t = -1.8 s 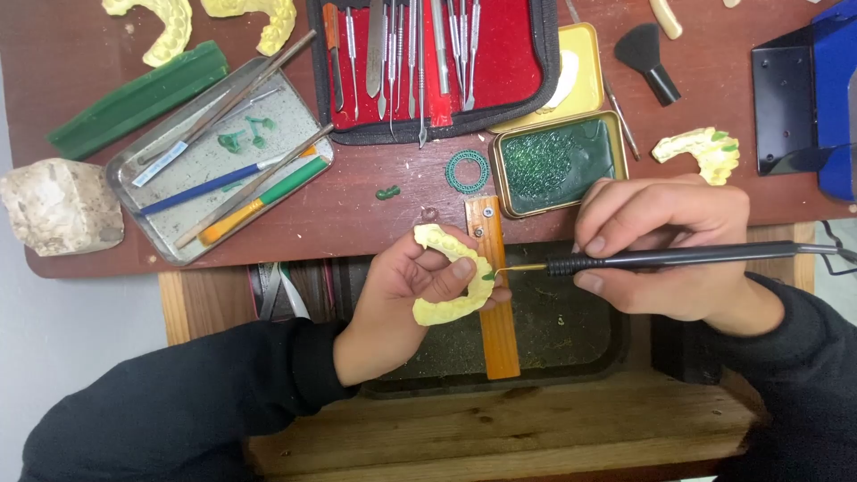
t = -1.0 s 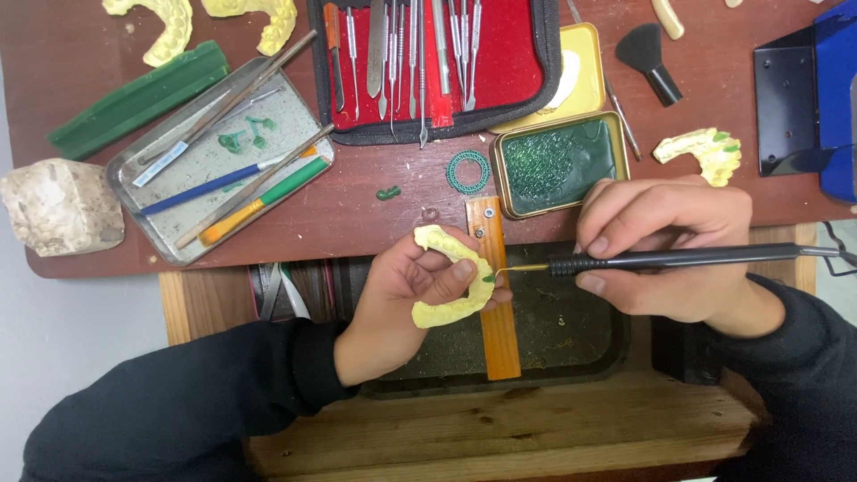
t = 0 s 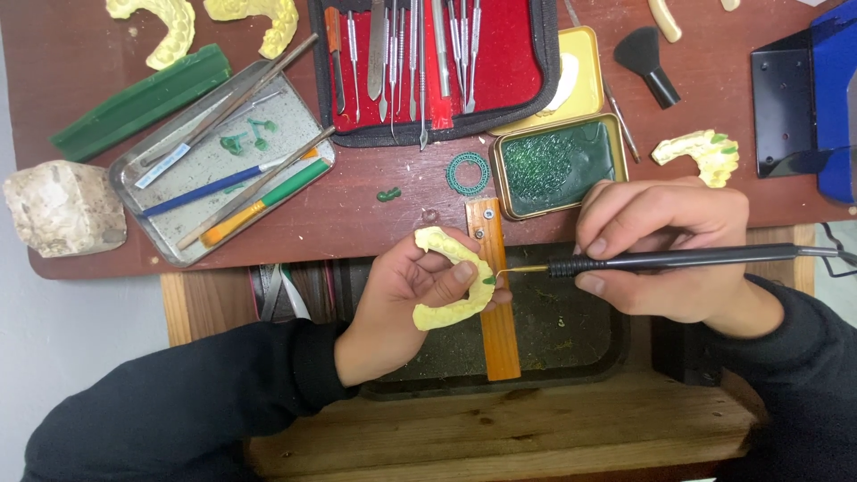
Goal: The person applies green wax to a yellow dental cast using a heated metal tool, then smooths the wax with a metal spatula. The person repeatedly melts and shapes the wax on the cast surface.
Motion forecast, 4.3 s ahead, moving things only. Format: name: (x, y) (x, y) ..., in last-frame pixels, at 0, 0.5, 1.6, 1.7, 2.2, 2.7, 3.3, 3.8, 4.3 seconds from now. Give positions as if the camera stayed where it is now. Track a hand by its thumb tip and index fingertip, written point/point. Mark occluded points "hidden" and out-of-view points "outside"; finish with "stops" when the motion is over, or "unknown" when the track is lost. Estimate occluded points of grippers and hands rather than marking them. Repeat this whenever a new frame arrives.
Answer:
black electric wax pen: (669, 258) (669, 259) (668, 261) (668, 260) (670, 261) (672, 259) (697, 237) stops
left hand: (471, 273)/(476, 256) (471, 272)/(479, 256) (471, 274)/(477, 257) (472, 273)/(477, 256) (473, 272)/(478, 258) (472, 273)/(478, 256) (462, 281)/(457, 258) (468, 285)/(463, 252) (462, 294)/(446, 268)
right hand: (576, 277)/(601, 255) (575, 278)/(599, 256) (574, 278)/(599, 256) (574, 278)/(599, 256) (578, 279)/(602, 257) (577, 276)/(600, 256) (617, 257)/(639, 227) (619, 256)/(642, 227) (624, 261)/(649, 224)

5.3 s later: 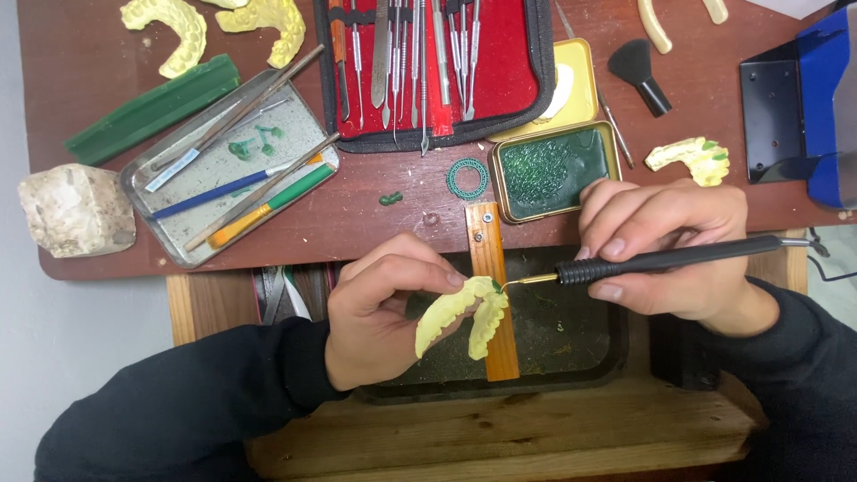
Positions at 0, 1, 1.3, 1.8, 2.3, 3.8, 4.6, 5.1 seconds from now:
yellow dental cast with green wax tooth: (471, 297) (472, 299) (472, 299) (472, 299) (471, 299) (486, 289) (491, 300) (490, 300)
left hand: (473, 316)/(456, 284) (475, 318)/(459, 287) (475, 319)/(458, 288) (477, 318)/(457, 286) (477, 318)/(457, 286) (476, 294)/(488, 268) (475, 285)/(502, 272) (476, 285)/(503, 271)
right hand: (592, 295)/(611, 255) (592, 295)/(608, 258) (595, 296)/(612, 259) (596, 298)/(611, 260) (596, 295)/(615, 257) (604, 290)/(619, 255) (576, 299)/(594, 272) (574, 301)/(597, 276)

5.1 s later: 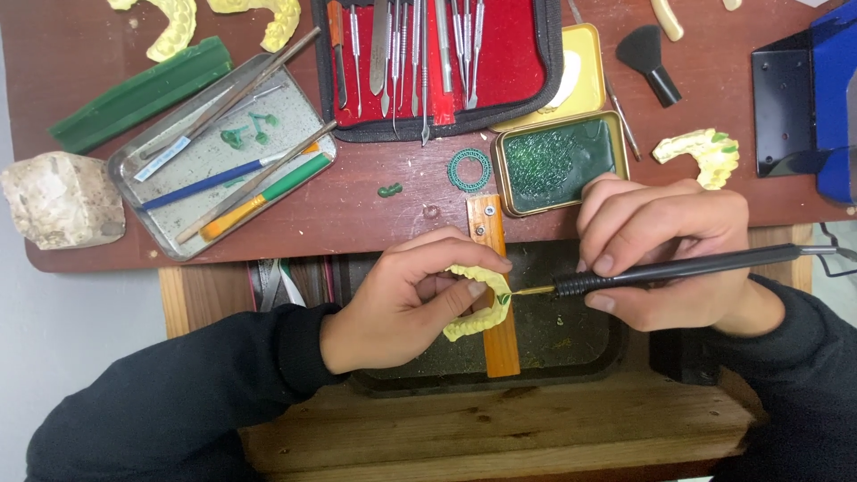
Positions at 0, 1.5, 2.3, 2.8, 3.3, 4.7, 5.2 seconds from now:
yellow dental cast with green wax tooth: (493, 296) (493, 296) (493, 296) (450, 234) (442, 282) (437, 287) (440, 294)
black electric wax pen: (669, 269) (672, 268) (677, 266) (746, 205) (738, 202) (724, 201) (722, 201)
left hand: (478, 281)/(506, 266) (477, 280)/(506, 269) (475, 283)/(506, 269) (431, 252)/(420, 244) (436, 347)/(415, 281) (368, 295)/(440, 269) (384, 268)/(448, 279)
right hand: (579, 298)/(604, 273) (582, 297)/(604, 269) (587, 297)/(610, 269) (683, 219)/(702, 191) (674, 210)/(694, 185) (665, 213)/(683, 183) (666, 215)/(682, 182)

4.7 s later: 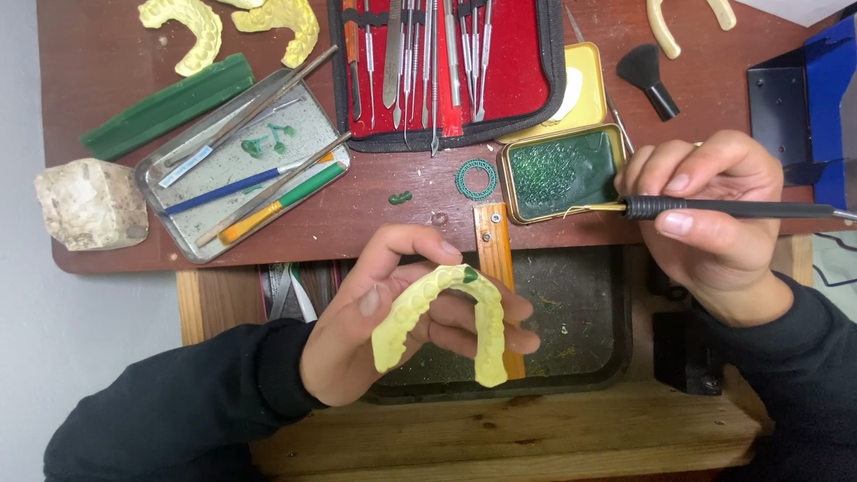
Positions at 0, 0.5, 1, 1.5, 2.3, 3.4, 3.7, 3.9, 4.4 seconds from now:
yellow dental cast with green wax tooth: (449, 284) (450, 293) (455, 260) (474, 276) (494, 304) (480, 298) (481, 299) (482, 302) (493, 304)
left hand: (386, 289)/(451, 269) (398, 268)/(457, 280) (390, 271)/(457, 247) (438, 324)/(469, 250) (482, 356)/(485, 313) (484, 334)/(470, 330) (482, 333)/(475, 332) (488, 339)/(473, 333) (480, 350)/(472, 328)

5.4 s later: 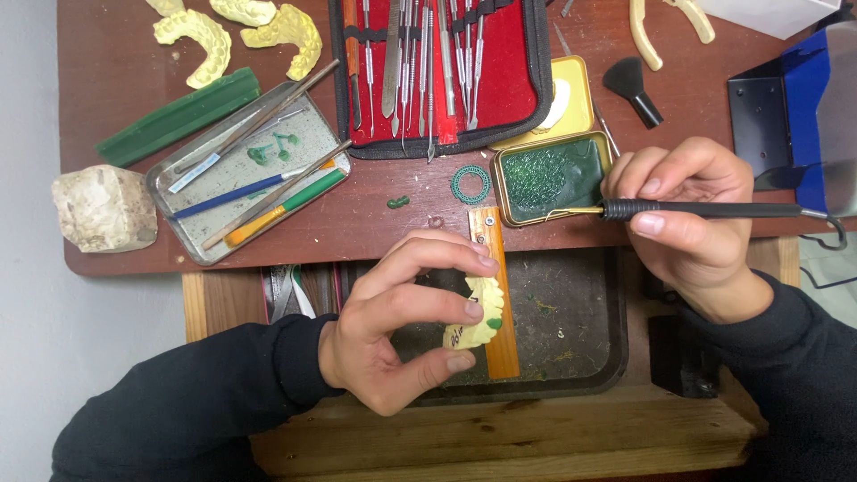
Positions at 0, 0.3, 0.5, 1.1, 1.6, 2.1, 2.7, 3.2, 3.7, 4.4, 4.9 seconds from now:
yellow dental cast with green wax tooth: (481, 313) (478, 319) (477, 318) (477, 305) (449, 275) (447, 260) (465, 293) (480, 316) (487, 317) (487, 320) (490, 330)
black electric wax pen: (694, 209) (692, 209) (693, 209) (694, 209) (692, 208) (692, 209) (730, 177) outside outside outside outside
left hand: (466, 353)/(471, 317) (472, 365)/(473, 300) (473, 367)/(478, 293) (475, 348)/(474, 276) (412, 267)/(466, 260) (414, 255)/(465, 245) (471, 340)/(474, 245) (482, 369)/(482, 277) (487, 368)/(487, 278) (488, 372)/(492, 282) (490, 380)/(497, 294)
right hand: (638, 222)/(659, 196) (638, 223)/(657, 196) (638, 223)/(656, 196) (637, 223)/(655, 196) (636, 220)/(656, 197) (635, 222)/(655, 196) (663, 177)/(713, 163) outside outside outside outside

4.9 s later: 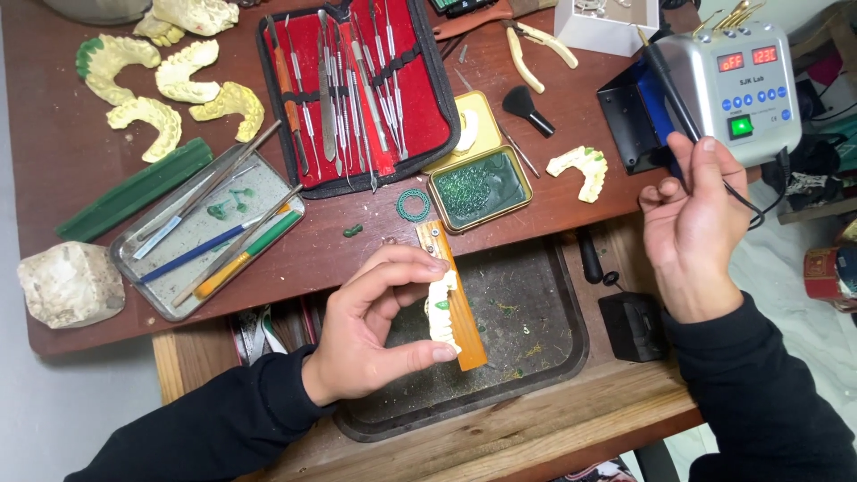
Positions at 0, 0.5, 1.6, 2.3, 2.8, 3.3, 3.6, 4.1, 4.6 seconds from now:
yellow dental cast with green wax tooth: (441, 311) (438, 319) (478, 377) (403, 313) (403, 301) (408, 292) (398, 290) (390, 282) (405, 291)
black electric wax pen: (675, 102) (656, 111) (641, 105) stops
small green wax teeth piece: (352, 230) (352, 230) (352, 230) (425, 277) (427, 306) (429, 299) (415, 302) (381, 276) (393, 293)
left hand: (449, 352)/(440, 279) (447, 359)/(438, 287) (473, 407)/(484, 389) (401, 337)/(396, 335) (411, 325)/(400, 324) (422, 317)/(410, 309) (429, 334)/(385, 301) (408, 311)/(355, 277) (398, 303)/(385, 280)
right hand: (704, 143)/(710, 146) (673, 156)/(658, 174) (382, 243)/(379, 227) (439, 289)/(431, 275) (440, 313)/(437, 306) (439, 311)/(439, 305) (432, 331)/(411, 286) (419, 295)/(416, 273) (443, 278)/(424, 269)

